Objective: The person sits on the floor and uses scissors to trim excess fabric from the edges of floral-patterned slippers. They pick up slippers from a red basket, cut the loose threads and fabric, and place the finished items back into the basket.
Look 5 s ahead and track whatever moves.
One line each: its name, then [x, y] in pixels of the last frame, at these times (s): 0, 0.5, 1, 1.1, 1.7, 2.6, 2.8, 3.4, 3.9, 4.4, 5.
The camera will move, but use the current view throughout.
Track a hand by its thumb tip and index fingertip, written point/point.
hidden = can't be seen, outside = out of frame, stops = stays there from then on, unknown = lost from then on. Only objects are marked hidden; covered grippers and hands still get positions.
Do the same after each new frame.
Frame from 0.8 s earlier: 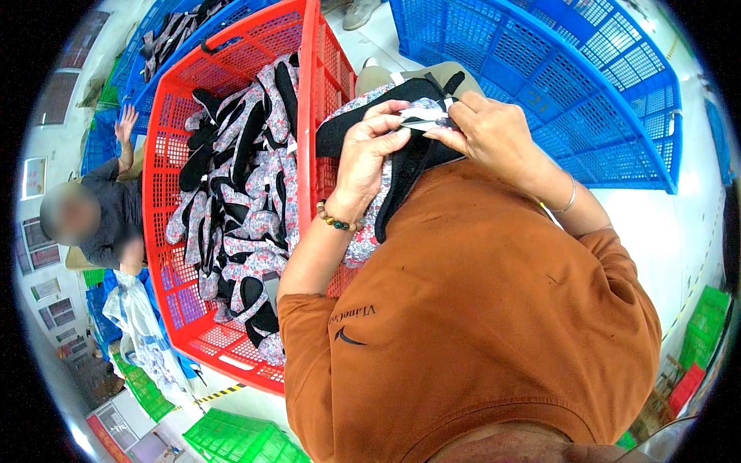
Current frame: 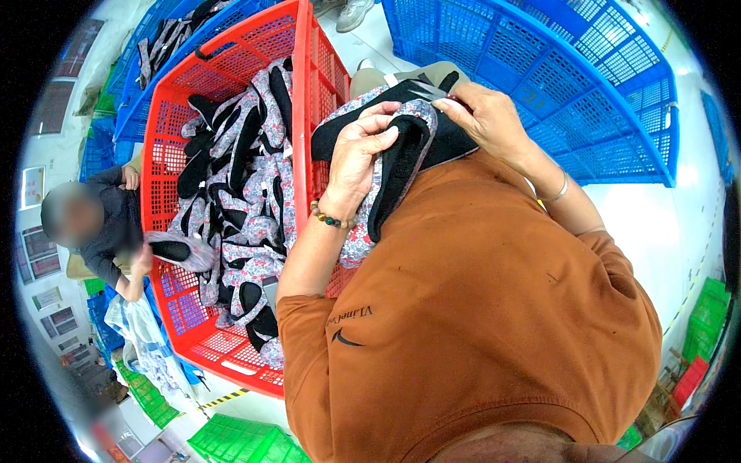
floral slipper with black sole: [401, 164] [386, 172] [389, 177] [390, 171] [398, 172] [391, 99] [403, 76] [379, 128] [397, 128] [390, 155] [370, 133]
small red-handled scissors: [435, 94] [378, 101] [380, 130] [376, 133] [418, 116] [448, 31] [444, 46] [432, 89] [445, 43] [418, 76] [444, 72]
left hand: [398, 136]/[405, 128] [391, 137]/[397, 121] [390, 143]/[391, 112] [389, 139]/[387, 109] [397, 138]/[401, 128] [309, 105]/[310, 102] [306, 109]/[321, 99] [368, 128]/[370, 110] [370, 143]/[379, 112] [407, 151]/[390, 105] [357, 146]/[371, 99]
right hand: [437, 110]/[452, 104] [402, 110]/[409, 97] [404, 125]/[408, 116] [402, 117]/[408, 110] [420, 133]/[429, 120] [417, 82]/[407, 65] [439, 112]/[442, 75] [410, 106]/[416, 78] [421, 70]/[422, 57] [413, 94]/[409, 65] [439, 86]/[443, 78]

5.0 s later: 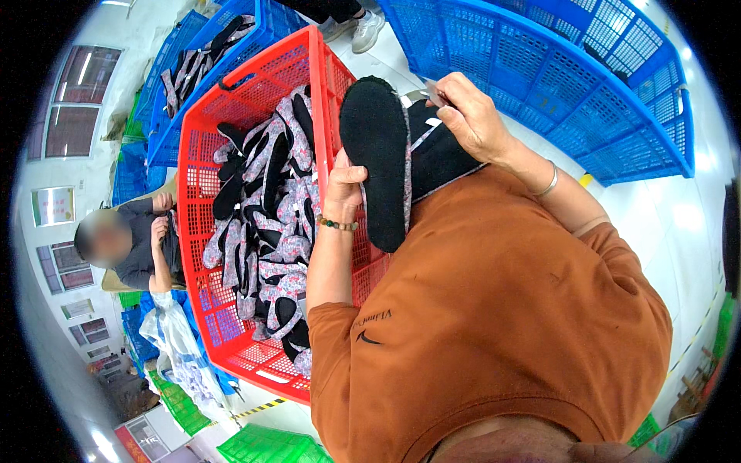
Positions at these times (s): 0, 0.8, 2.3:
small red-handled scissors: [438, 96] [405, 118] [395, 188]
left hand: [368, 173]/[379, 127] [354, 160]/[388, 136] [344, 145]/[376, 128]
right hand: [433, 111]/[438, 102] [412, 129]/[426, 117] [411, 189]/[419, 170]

